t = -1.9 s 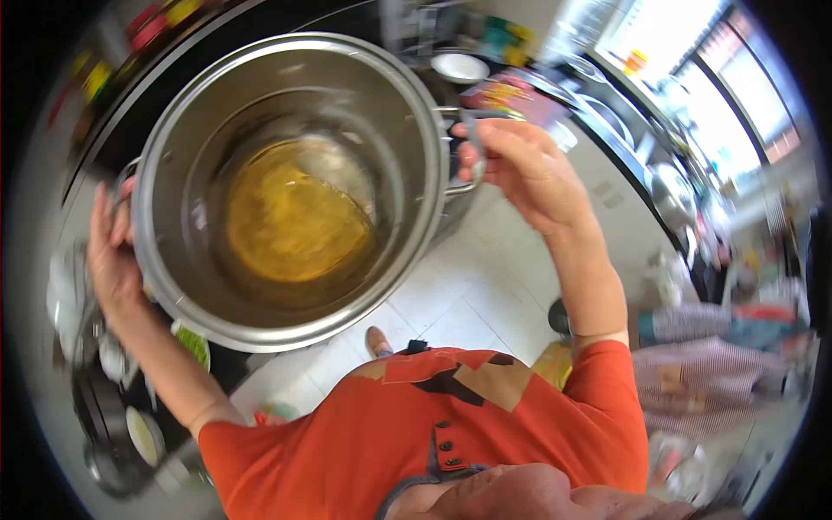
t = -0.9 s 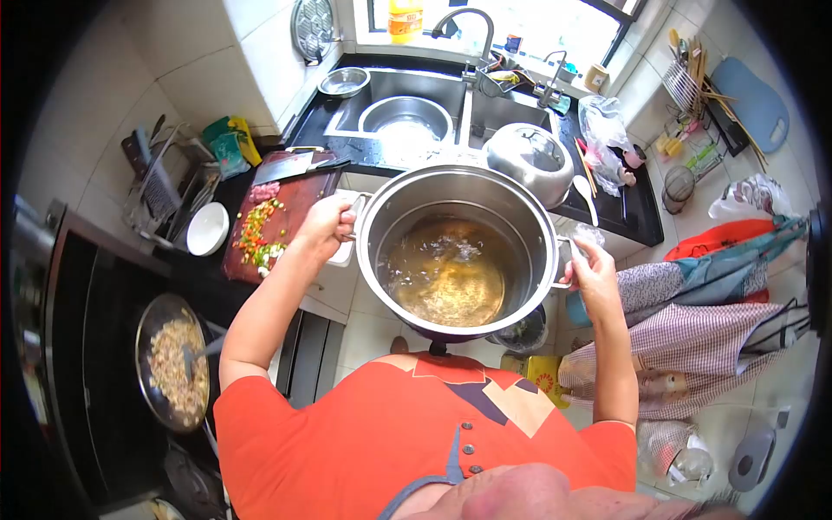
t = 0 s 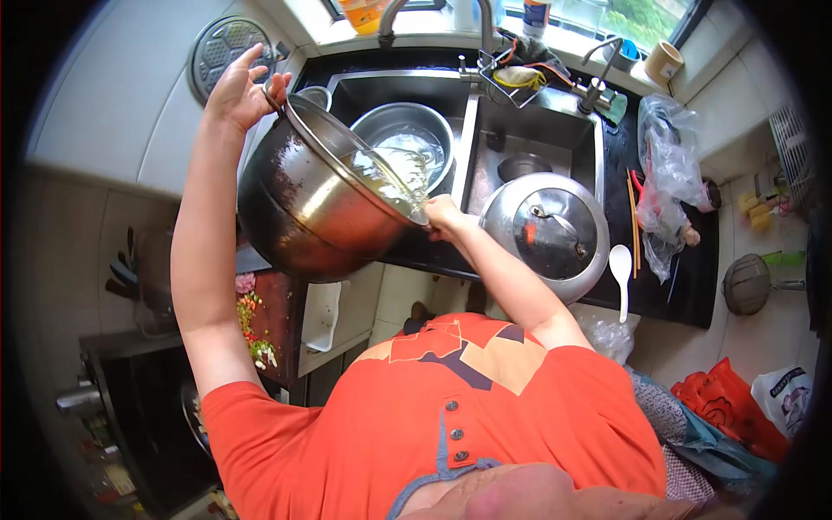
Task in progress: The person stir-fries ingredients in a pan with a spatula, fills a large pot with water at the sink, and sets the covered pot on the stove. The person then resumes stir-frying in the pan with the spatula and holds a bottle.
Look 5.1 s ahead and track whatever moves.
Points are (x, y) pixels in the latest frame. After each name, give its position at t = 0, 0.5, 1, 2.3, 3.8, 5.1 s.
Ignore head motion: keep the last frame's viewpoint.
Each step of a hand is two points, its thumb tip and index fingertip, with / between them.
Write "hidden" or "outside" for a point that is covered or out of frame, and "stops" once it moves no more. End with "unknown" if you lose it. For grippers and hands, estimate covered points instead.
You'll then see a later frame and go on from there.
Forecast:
large steel pot: (328, 188) (320, 139) (305, 138) (358, 77) (377, 110) (268, 121)
left hand: (263, 47)/(263, 70) outside/(311, 18) (229, 17)/(240, 36) (292, 96)/(310, 90) (285, 79)/(298, 77) (172, 116)/(190, 113)
right hand: (414, 211)/(418, 216) (360, 210)/(366, 211) (396, 162)/(398, 165) (449, 67)/(454, 72) (456, 110)/(480, 103) (403, 131)/(410, 138)

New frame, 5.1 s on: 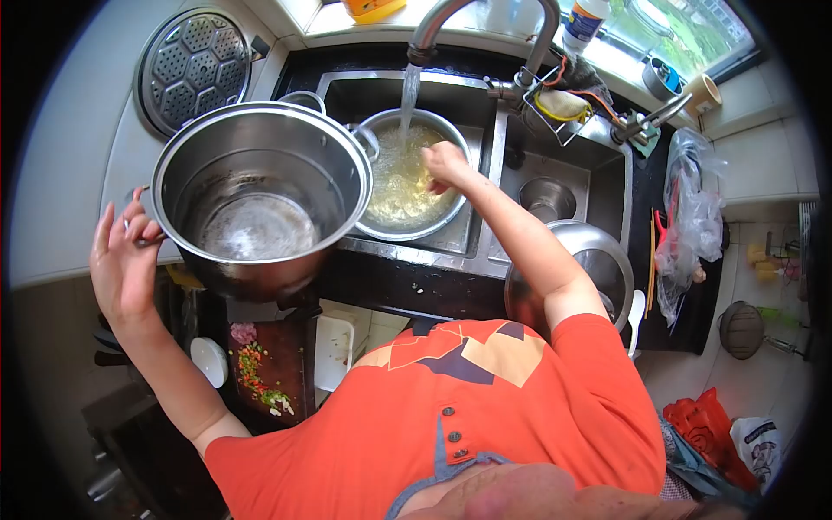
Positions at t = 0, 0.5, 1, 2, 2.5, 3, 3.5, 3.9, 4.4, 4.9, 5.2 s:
large steel pot: (260, 195) (260, 211) (245, 194) (335, 154) (383, 149) (403, 146) (390, 156) (345, 158) stops
wide steel basin: (404, 174) (394, 170) (385, 159) (586, 182) (632, 198) (630, 195) (622, 191) (570, 190) (579, 241) (620, 246) (572, 273)
left hand: (116, 202)/(141, 182) (97, 238)/(124, 205) (78, 274)/(97, 239) (152, 177)/(182, 163) (297, 106)/(300, 119) (326, 150)/(337, 148) (337, 211)/(333, 197) (395, 192)/(362, 161) (395, 230)/(345, 198) (463, 303)/(461, 273) (455, 302)/(459, 289)
right hand: (422, 160)/(429, 164) (449, 153)/(455, 149) (407, 158)/(404, 155) (661, 272)/(667, 293) (680, 275)/(687, 292) (671, 260)/(676, 271) (671, 276)/(676, 293) (649, 275)/(657, 297) (625, 276)/(637, 291) (670, 298)/(676, 291) (652, 332)/(639, 314)

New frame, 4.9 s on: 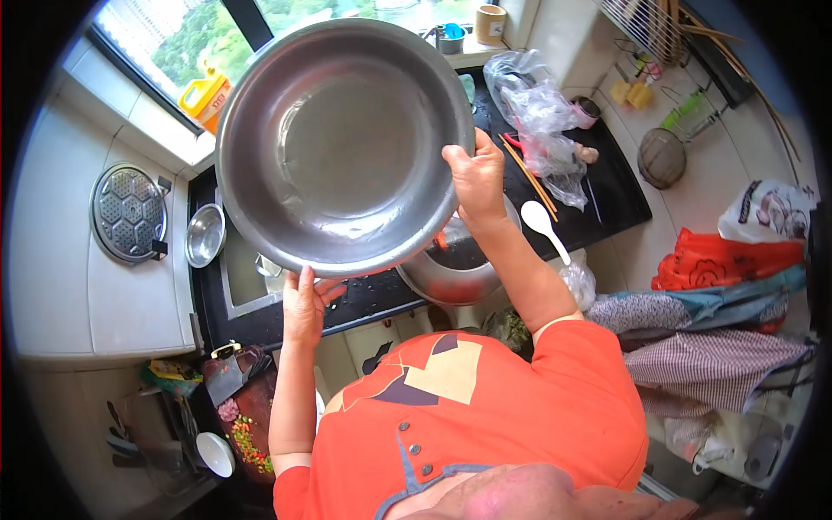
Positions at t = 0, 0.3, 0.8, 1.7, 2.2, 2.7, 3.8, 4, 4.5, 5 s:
wide steel basin: (346, 147) (346, 190) (372, 170) (399, 148) (412, 148) (499, 112) (513, 117) stops
clear plastic bag with red trim and contents: (546, 114) (546, 114) (551, 115) (603, 143) stops
bunch of crumpled clear plastic bags: (516, 75) (516, 75) (516, 75) (516, 75) (516, 88) (605, 63) (600, 309) (550, 348) (501, 343) (585, 280)
left hand: (307, 265)/(309, 252) (319, 277)/(324, 269) (328, 259)/(331, 254) (348, 231)/(349, 226) (359, 234)/(357, 229) (438, 160)/(438, 162) (543, 226)/(543, 175) (537, 353)/(554, 312) (504, 321)/(511, 321) (544, 314)/(556, 288)
right hand: (446, 149)/(440, 139) (449, 182)/(443, 185) (577, 120)/(581, 117) (564, 164)/(572, 145) (518, 105)/(520, 95) (618, 72)/(618, 52) (619, 343)/(615, 317) (561, 335)/(556, 313) (494, 370)/(504, 334) (582, 296)/(588, 278)

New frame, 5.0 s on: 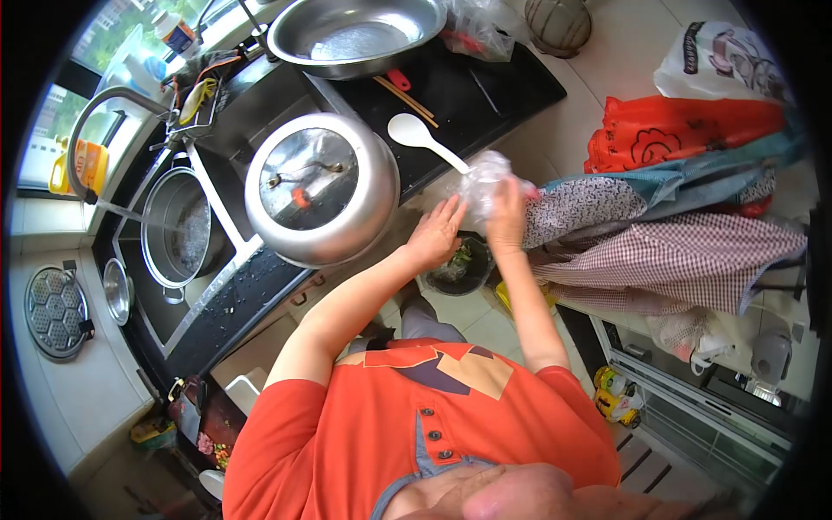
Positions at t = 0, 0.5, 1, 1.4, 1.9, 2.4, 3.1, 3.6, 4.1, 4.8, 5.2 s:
bunch of crumpled clear plastic bags: (491, 186) (489, 182) (470, 184) (422, 234) hidden hidden hidden hidden hidden hidden hidden
left hand: (455, 240)/(460, 205) (446, 221)/(451, 195) (441, 228)/(446, 207) (343, 295)/(341, 283) (241, 412)/(245, 408) (352, 496)/(338, 501) outside outside outside outside outside
right hand: (497, 205)/(497, 183) (456, 180)/(456, 174) (457, 211)/(456, 187) (430, 245)/(440, 244) (256, 390)/(269, 378) (270, 457)/(268, 454) outside outside outside outside outside

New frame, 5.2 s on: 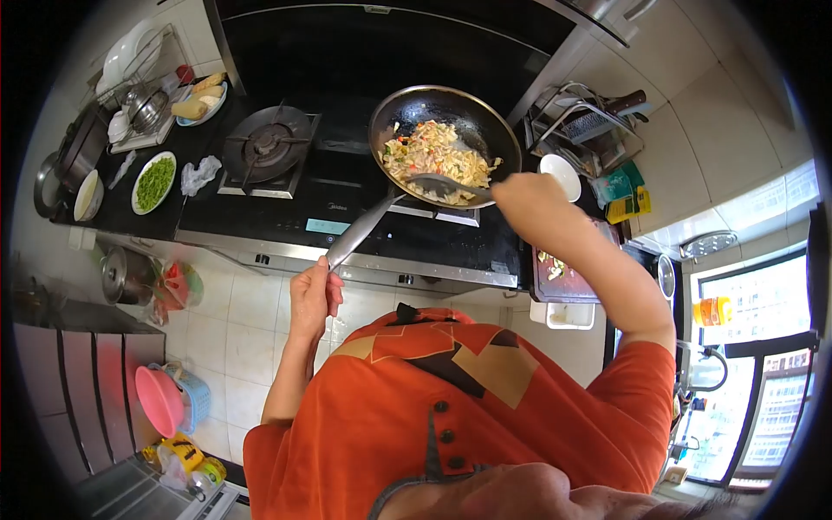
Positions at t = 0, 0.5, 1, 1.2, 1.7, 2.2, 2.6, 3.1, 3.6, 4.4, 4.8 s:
grey spatula: (455, 186) (430, 141) (474, 146) (521, 143) (475, 149) (439, 153) (459, 175) (442, 147) (467, 140) (476, 146) (467, 111)
right hand: (515, 204)/(514, 202) (482, 169)/(482, 165) (531, 164)/(529, 164) (563, 155)/(565, 155) (526, 178)/(529, 174) (495, 164)/(490, 157) (517, 184)/(517, 184) (497, 167)/(495, 164) (515, 150)/(513, 149) (502, 158)/(500, 160) (500, 138)/(500, 133)

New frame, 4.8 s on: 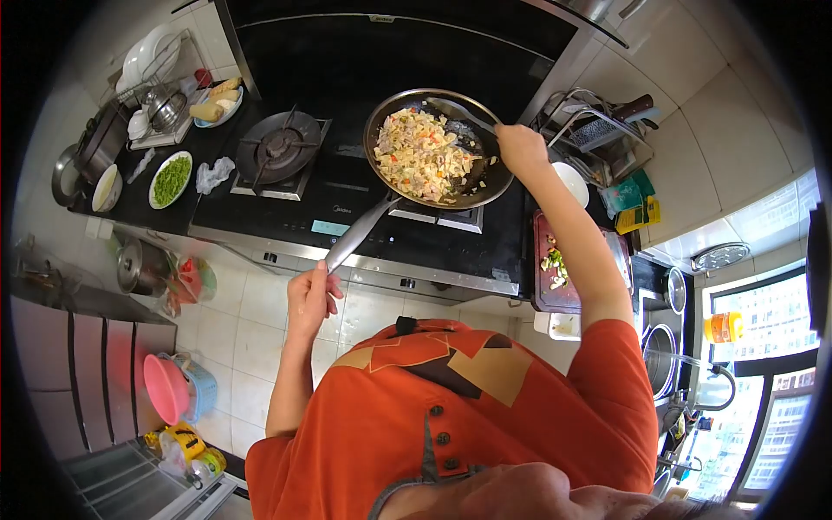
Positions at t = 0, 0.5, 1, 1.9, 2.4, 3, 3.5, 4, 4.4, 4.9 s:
frying pan with food: (439, 149) (433, 149) (440, 148) (459, 150) (462, 153) (458, 152) (442, 148) stops
grey spatula: (468, 117) (469, 181) (453, 133) (528, 176) (564, 179) (522, 197) (478, 145) (474, 156) (459, 136) (505, 124)
left hand: (321, 262)/(335, 279) (377, 235)/(381, 250) (380, 235)/(387, 248) (372, 231)/(384, 243) (364, 234)/(379, 235) (373, 244)/(384, 243) (360, 238)/(370, 240) stops
right hand: (498, 144)/(498, 139) (528, 192)/(527, 189) (501, 162)/(502, 164) (575, 203)/(573, 193) (610, 242)/(602, 233) (581, 248)/(578, 229) (524, 168)/(525, 169) (512, 173)/(511, 169) (483, 145)/(482, 145) (550, 170)/(543, 150)

